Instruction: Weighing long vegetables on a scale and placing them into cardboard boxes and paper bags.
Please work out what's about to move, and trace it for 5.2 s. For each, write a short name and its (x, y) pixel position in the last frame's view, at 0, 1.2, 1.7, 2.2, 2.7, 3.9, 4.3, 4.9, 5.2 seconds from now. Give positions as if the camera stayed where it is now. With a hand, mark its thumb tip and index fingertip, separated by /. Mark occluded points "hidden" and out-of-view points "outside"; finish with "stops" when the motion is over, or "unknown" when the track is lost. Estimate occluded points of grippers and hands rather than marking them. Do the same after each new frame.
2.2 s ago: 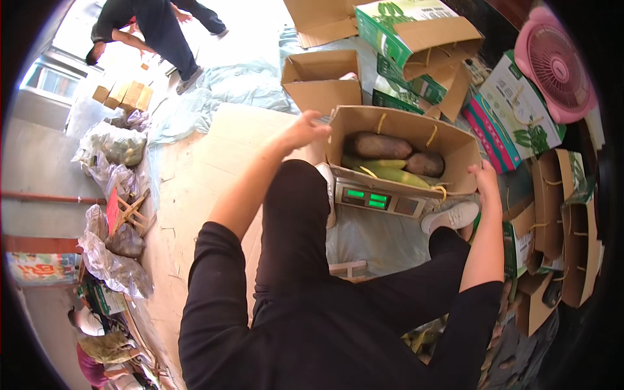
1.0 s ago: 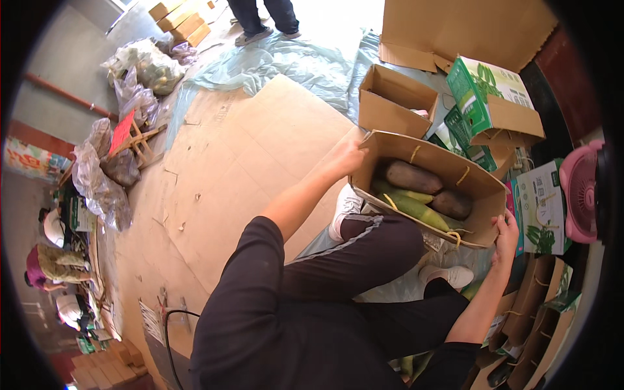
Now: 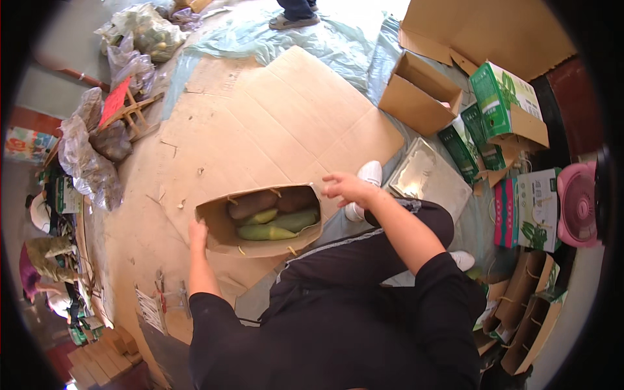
cardboard gift box with yellow handles: (260, 220) (253, 208) (254, 214) hidden hidden (287, 273) stops
cardboard gift box with yellow handles: (533, 330) (533, 330) (533, 330) (533, 330) (533, 330) (532, 330) (545, 314) (533, 184) (472, 176)
left hand: (205, 218)/(203, 222) (312, 209)/(308, 191) (256, 230)/(256, 219) (268, 215)/(268, 209) (448, 189)/(457, 185) (453, 191)/(456, 186) (449, 188)/(453, 183) stops
right hand: (324, 192)/(324, 181) (467, 241)/(469, 234) (456, 232)/(459, 224) (494, 230)/(494, 220) (544, 297)/(545, 295) (533, 336)/(534, 339) (537, 341)/(542, 339) (527, 268)/(528, 260) (483, 232)/(478, 228)

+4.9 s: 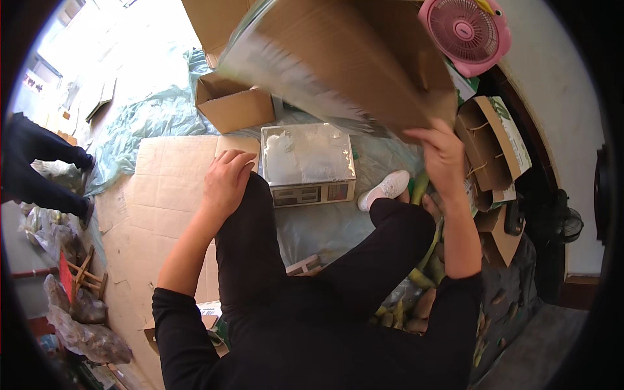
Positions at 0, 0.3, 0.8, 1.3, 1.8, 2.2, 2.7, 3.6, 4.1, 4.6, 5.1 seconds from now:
cardboard gift box with yellow handles: (341, 68) (303, 121) (308, 136) (315, 138) (315, 138) (304, 136) (308, 141) (312, 138) (312, 138) (309, 143) (308, 141)
green radish: hidden hidden hidden hidden hidden hidden hidden hidden (440, 240) (370, 141) hidden
left hand: (250, 164)/(252, 157) (251, 165)/(254, 158) (254, 162)/(258, 156) (255, 159)/(258, 152) (272, 160)/(281, 135) (266, 161)/(264, 142) (272, 162)/(269, 153) (282, 168)/(278, 162) (283, 171)/(280, 164) stops
right hand: (422, 139)/(412, 132) (356, 152)/(347, 154) (358, 153)/(348, 149) (422, 217)/(422, 210) (364, 292)/(361, 290) (397, 298)/(398, 295) (390, 304)/(403, 297) (403, 299)/(400, 300) (461, 238)/(454, 236) (416, 83)/(405, 90) (323, 132)/(323, 126)

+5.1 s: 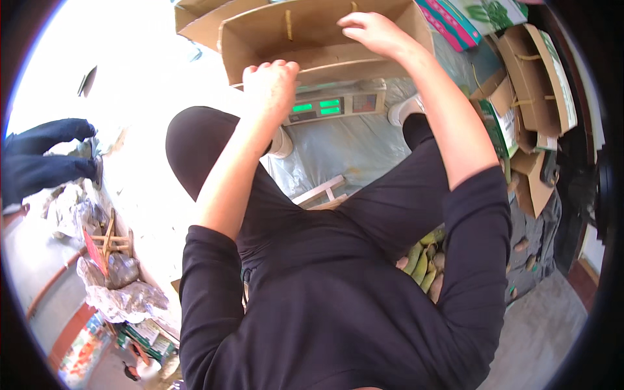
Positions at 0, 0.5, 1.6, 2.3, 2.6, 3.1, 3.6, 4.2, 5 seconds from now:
cardboard gift box with yellow handles: (324, 44) (333, 37) (333, 31) stops
left hand: (296, 84)/(289, 76) (166, 116)/(162, 103) (266, 148)/(266, 148) (272, 146)/(274, 145) (263, 148)/(252, 138) (270, 151)/(267, 143) (264, 151)/(265, 147) (266, 153)/(268, 154) (229, 138)/(232, 141)
right hand: (344, 32)/(342, 25) (373, 64)/(370, 56) (387, 62)/(380, 53) unknown

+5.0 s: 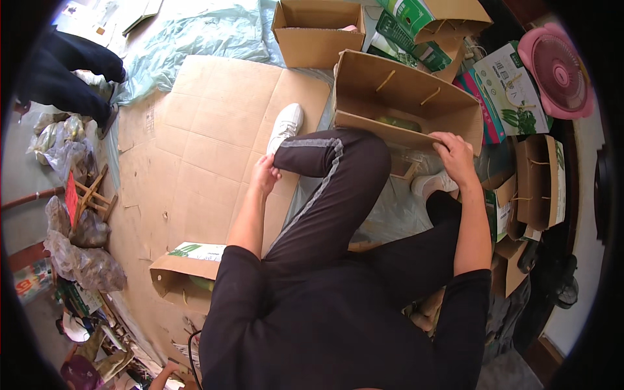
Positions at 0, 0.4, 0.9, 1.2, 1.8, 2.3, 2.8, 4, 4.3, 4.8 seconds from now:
cardboard gift box with yellow handles: (408, 102) (403, 107) (400, 107) (400, 107) (400, 107) (397, 108) (393, 106) (405, 106) (401, 112) (403, 111)
long curved green radish: hidden hidden hidden hidden hidden hidden hidden (433, 270) (503, 209) (489, 118)
left hand: (272, 152)/(274, 156) (276, 154)/(274, 150) (269, 188)/(267, 182) (258, 126)/(260, 119) (362, 130)/(378, 104) (355, 122)/(371, 101) (350, 116)/(364, 100) (362, 127)/(364, 123) (357, 134)/(363, 134) (359, 133)/(365, 134)
right hand: (437, 146)/(434, 138) (432, 143)/(430, 136) (448, 131)/(449, 118) (516, 135)/(511, 126) (439, 243)/(440, 238) (394, 285)/(396, 282) (387, 306)/(390, 302) (438, 276)/(452, 272) (514, 229)/(529, 227) (510, 139)/(529, 126)

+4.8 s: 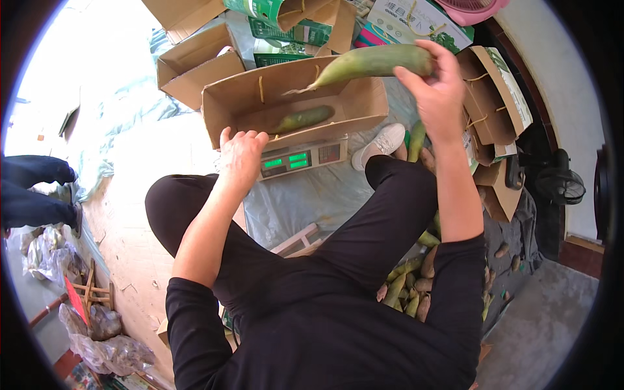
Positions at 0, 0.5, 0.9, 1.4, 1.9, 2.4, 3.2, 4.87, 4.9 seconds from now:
long curved green radish: (372, 62) (322, 94) stops
small yellow-green radish: hidden hidden hidden hidden (395, 285) (408, 251) (323, 55) hidden hidden
left hand: (253, 147)/(259, 146) (256, 142)/(260, 141) (248, 135)/(252, 122) (252, 128)/(256, 107) (259, 134)/(261, 119) (253, 134)/(258, 122) (247, 134)/(257, 126) (258, 130)/(255, 123) (259, 131)/(257, 124)
right hand: (399, 70)/(416, 44) (347, 80)/(356, 66) (439, 144)/(441, 135) (402, 265)/(406, 262) (386, 296)/(394, 296) (399, 265)/(411, 257) (345, 85)/(344, 51) (365, 279)/(369, 274) (366, 279)/(368, 276)

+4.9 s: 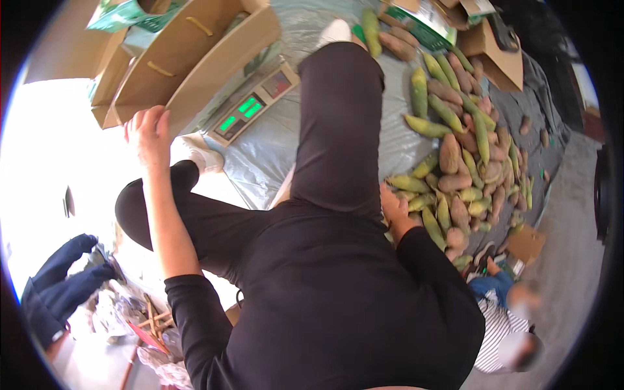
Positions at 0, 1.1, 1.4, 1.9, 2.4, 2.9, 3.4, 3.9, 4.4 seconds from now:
cardboard gift box with yellow handles: (195, 60) (184, 67) (181, 70) (182, 66) (184, 76) (202, 71) (192, 76) (185, 69) (179, 68)
thick green radish: hidden outside (201, 47) (184, 72) stops
reddish sweet potato: (397, 211) (397, 211) (397, 211) (397, 211) (397, 211) (397, 211) (394, 217) (398, 203) (372, 56)
left hand: (165, 113)/(161, 109) (178, 123)/(179, 115) (177, 123)/(178, 114) (170, 119)/(171, 108) (159, 119)/(157, 108) (150, 111)/(152, 102) (146, 116)/(146, 107) (163, 121)/(162, 115) (164, 119)/(165, 114)
right hand: (380, 196)/(383, 191) (340, 8)/outside (214, 43)/(183, 31) (240, 8)/outside (383, 100)/(384, 88) (400, 178)/(402, 168) (394, 208)/(399, 197) (404, 198)/(409, 181) (406, 71)/(422, 44)

